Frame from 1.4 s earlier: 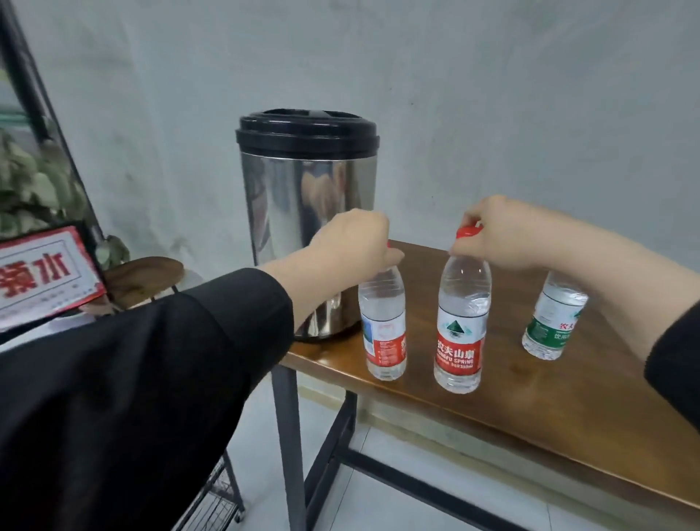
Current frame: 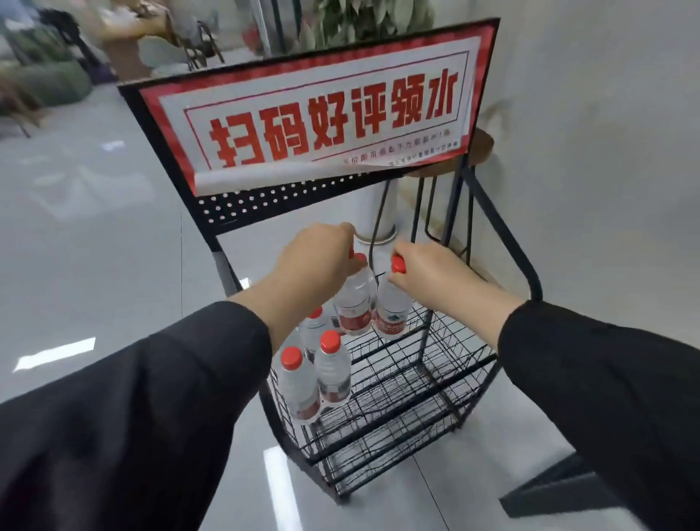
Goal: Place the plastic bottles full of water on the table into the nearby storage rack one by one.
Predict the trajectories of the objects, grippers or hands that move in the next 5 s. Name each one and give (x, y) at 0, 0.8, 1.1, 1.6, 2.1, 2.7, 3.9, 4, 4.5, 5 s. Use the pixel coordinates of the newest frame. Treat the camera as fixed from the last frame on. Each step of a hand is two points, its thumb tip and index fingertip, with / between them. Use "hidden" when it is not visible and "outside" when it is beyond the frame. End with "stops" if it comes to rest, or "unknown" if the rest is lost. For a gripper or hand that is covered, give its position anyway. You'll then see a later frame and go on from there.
red-capped water bottle with red label: (353, 298) (352, 332) stops
red-capped water bottle with red label: (393, 301) (378, 317) stops
left hand: (362, 257)/(341, 252) (351, 299)/(345, 291) (354, 304)/(346, 290) (354, 284)/(346, 267) (454, 278)/(433, 238) unknown
right hand: (388, 274)/(398, 259) (370, 301)/(377, 284) (372, 302)/(381, 283) (383, 277)/(392, 255) (535, 290)/(546, 254) unknown

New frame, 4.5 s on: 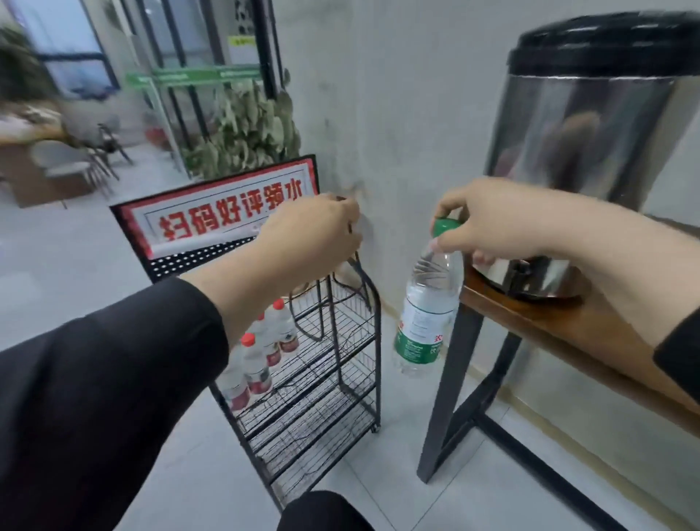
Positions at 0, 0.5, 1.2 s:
green-capped water bottle with green label: (428, 304) (275, 329) (264, 347)
left hand: (355, 227)/(354, 216) (227, 299)/(224, 283) (226, 317)/(226, 307)
right hand: (425, 251)/(438, 240) (278, 312)/(278, 305) (264, 335)/(264, 328)

